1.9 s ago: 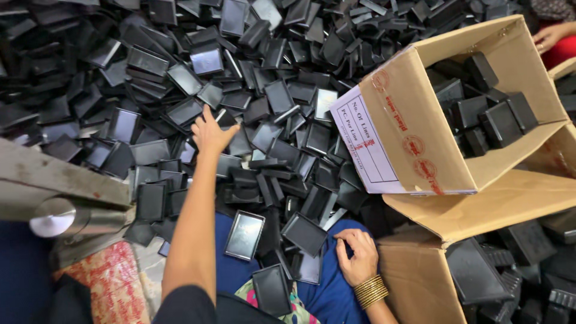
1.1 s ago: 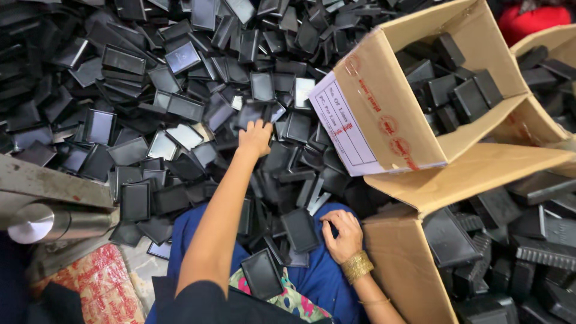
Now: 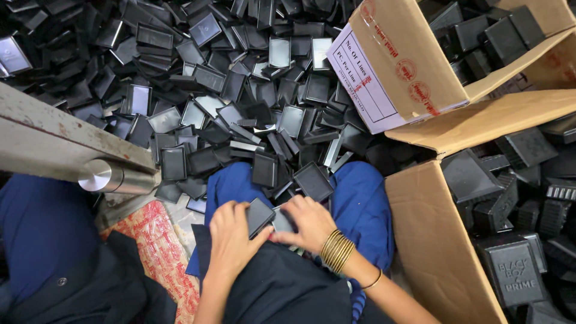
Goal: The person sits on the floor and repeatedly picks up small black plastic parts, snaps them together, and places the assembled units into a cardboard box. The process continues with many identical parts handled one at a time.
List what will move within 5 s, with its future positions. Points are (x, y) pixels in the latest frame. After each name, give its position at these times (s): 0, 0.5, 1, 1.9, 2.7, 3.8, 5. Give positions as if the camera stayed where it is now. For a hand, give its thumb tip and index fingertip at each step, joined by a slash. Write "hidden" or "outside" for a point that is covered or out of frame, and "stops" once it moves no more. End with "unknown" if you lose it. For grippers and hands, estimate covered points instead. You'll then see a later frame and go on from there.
black plastic case lid: (258, 216) (269, 196) (299, 201) (308, 199) (306, 210) hidden hidden
black plastic case tray: (284, 221) (343, 219) (347, 207) (313, 201) (308, 213) hidden hidden
black plastic case tray: hidden hidden hidden hidden hidden (308, 171) (355, 196)
left hand: (265, 227)/(246, 203) (253, 183)/(270, 166) (285, 188)/(299, 175) (297, 193)/(308, 178) (281, 177)/(291, 192) (254, 182)/(253, 171) (259, 184)/(265, 161)
right hand: (277, 234)/(284, 209) (354, 217)/(351, 212) (338, 226)/(353, 198) (309, 225)/(322, 184) (309, 227)/(313, 213) (312, 196)/(314, 178) (363, 209)/(368, 189)

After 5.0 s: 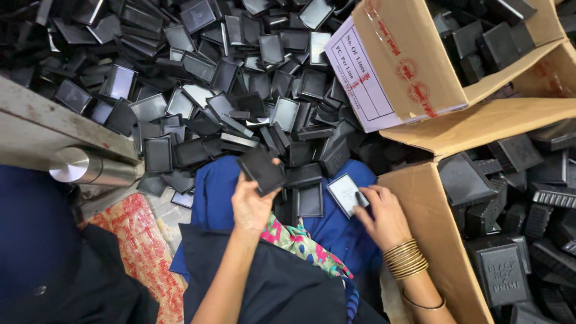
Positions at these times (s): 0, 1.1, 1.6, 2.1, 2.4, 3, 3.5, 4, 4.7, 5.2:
black plastic case lid: (261, 170) (287, 184) (289, 186) (296, 186) (285, 205) (511, 4) stops
black plastic case tray: (347, 194) (297, 184) (292, 186) (298, 187) (285, 209) (511, 4) stops
black plastic case: hidden hidden hidden hidden hidden (248, 106) (255, 110) (318, 186) (298, 199) (421, 52)
black embossed plastic case half: hidden hidden hidden hidden hidden hidden hidden (344, 187) (305, 230) (305, 230)
left hand: (252, 180)/(259, 156) (275, 178)/(279, 156) (276, 179)/(283, 159) (270, 180)/(275, 159) (262, 173)/(267, 190) (252, 131)/(252, 105) (267, 134)/(265, 121) (301, 187)/(300, 165) (292, 188)/(291, 185) (234, 174)/(245, 162)
right hand: (355, 207)/(361, 188) (296, 211)/(306, 172) (292, 213)/(302, 175) (305, 204)/(315, 180) (289, 221)/(294, 202) (384, 151)/(375, 127) (349, 196)/(352, 171) (345, 199)/(341, 183) (331, 220)/(335, 194) (404, 118)/(390, 96)

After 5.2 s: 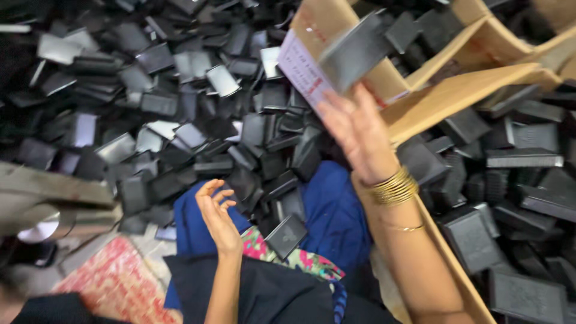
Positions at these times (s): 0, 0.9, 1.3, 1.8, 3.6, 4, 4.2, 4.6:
black plastic case half: hidden (328, 190) (326, 203) (313, 172) hidden (367, 79) outside hidden
left hand: (210, 197)/(219, 183) (302, 173)/(304, 158) (311, 155)/(311, 137) (307, 178)/(304, 153) unknown
right hand: (355, 113)/(340, 95) (338, 207)/(344, 194) (336, 222)/(338, 200) (319, 197)/(327, 162) unknown

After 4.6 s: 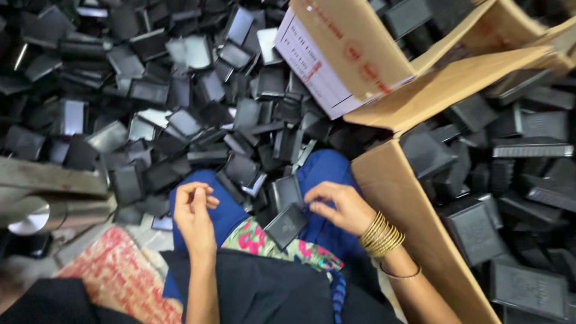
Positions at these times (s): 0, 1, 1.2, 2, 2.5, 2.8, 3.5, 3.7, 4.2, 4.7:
black embossed plastic case half: (286, 226) (332, 198) (321, 193) (327, 188) (343, 204) (328, 188) (324, 187) (323, 189) (337, 178) (294, 179)
black ribbed plastic case half: hidden hidden hidden hidden hidden hidden hidden hidden (272, 147) (286, 177)
left hand: (200, 190)/(204, 188) (304, 159)/(299, 138) (282, 149)/(268, 141) (113, 57)/(52, 54) (124, 67)/(112, 52) (235, 94)/(231, 81) (213, 158)/(217, 148) (260, 161)/(275, 135) (284, 165)/(275, 123) (270, 173)/(282, 150)
right hand: (311, 208)/(307, 198) (333, 216)/(341, 192) (319, 208)/(328, 186) (327, 200)/(339, 186) (351, 206)/(352, 203) (326, 200)/(339, 186) (328, 203)/(333, 181) (329, 207)/(333, 184) (334, 205)/(348, 178) (295, 205)/(303, 165)

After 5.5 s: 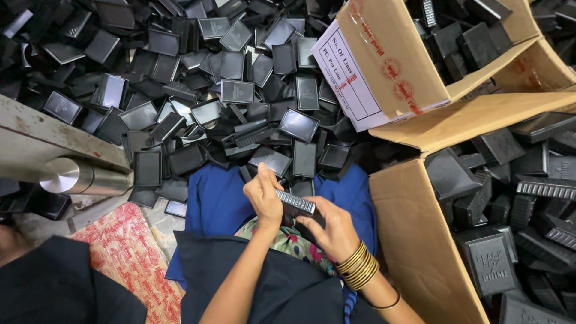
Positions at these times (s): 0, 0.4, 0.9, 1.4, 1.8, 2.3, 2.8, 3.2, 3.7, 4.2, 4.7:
black embossed plastic case half: (295, 207) (394, 98) hidden hidden hidden hidden hidden hidden hidden hidden hidden
black ribbed plastic case half: (294, 202) (394, 98) hidden hidden hidden hidden hidden hidden hidden hidden hidden
black ribbed plastic case half: hidden hidden (248, 133) (255, 179) (275, 177) (277, 179) (276, 201) (382, 49) hidden hidden hidden
black plastic case tray: hidden hidden (300, 171) (284, 159) (284, 173) (281, 179) (277, 205) (382, 49) hidden hidden hidden
black ribbed plastic case half: hidden hidden hidden hidden hidden hidden hidden hidden hidden (157, 166) (189, 151)
left hand: (263, 167)/(278, 188) (247, 153)/(247, 148) (238, 143)/(233, 126) (245, 175)/(262, 168) (257, 172)/(274, 157) (256, 174)/(272, 156) (245, 170)/(261, 188) (231, 165)/(239, 165) (166, 136)/(148, 138) (229, 154)/(227, 144) (204, 157)/(179, 147)
right hand: (301, 220)/(304, 202) (371, 150)/(374, 133) (288, 183)/(297, 163) (286, 179)/(296, 170) (282, 196)/(292, 167) (277, 201)/(288, 167) (279, 219)/(284, 201) (369, 129)/(368, 104) (321, 214)/(313, 207) (334, 224)/(327, 216) (326, 229)/(320, 220)

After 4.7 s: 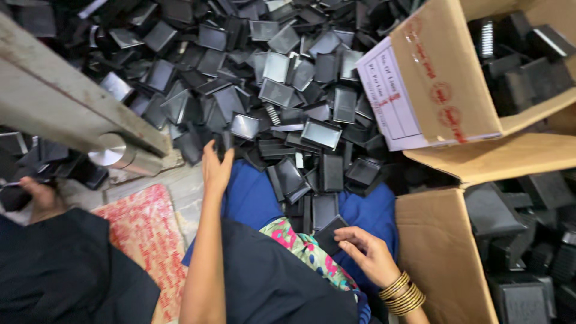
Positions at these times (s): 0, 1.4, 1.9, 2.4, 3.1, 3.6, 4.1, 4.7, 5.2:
black ribbed plastic case half: (222, 145) (313, 191) (324, 195) (326, 195) (314, 208) (405, 126) hidden hidden hidden
black plastic case half: (331, 235) (356, 205) (332, 197) (332, 197) (315, 212) (405, 126) hidden hidden hidden
black plastic case half: hidden hidden hidden hidden hidden hidden (268, 106) (269, 214) (274, 213)
black plastic case tray: hidden (364, 173) (364, 173) (364, 173) (364, 173) (364, 173) (364, 173) (357, 180) (338, 193)
left hand: (234, 153)/(212, 140) (292, 170)/(304, 158) (303, 175)/(319, 160) (307, 179)/(323, 164) (285, 171)/(296, 196) (284, 159)/(292, 160) (267, 104)/(265, 91) (276, 209)/(259, 184) (284, 236)/(273, 194)
right hand: (344, 245)/(339, 234) (344, 224)/(362, 195) (320, 219)/(336, 187) (318, 220)/(335, 188) (314, 229)/(321, 211) (399, 155)/(405, 136) (358, 210)/(359, 199) (368, 203)/(366, 188) (358, 213)/(370, 197)

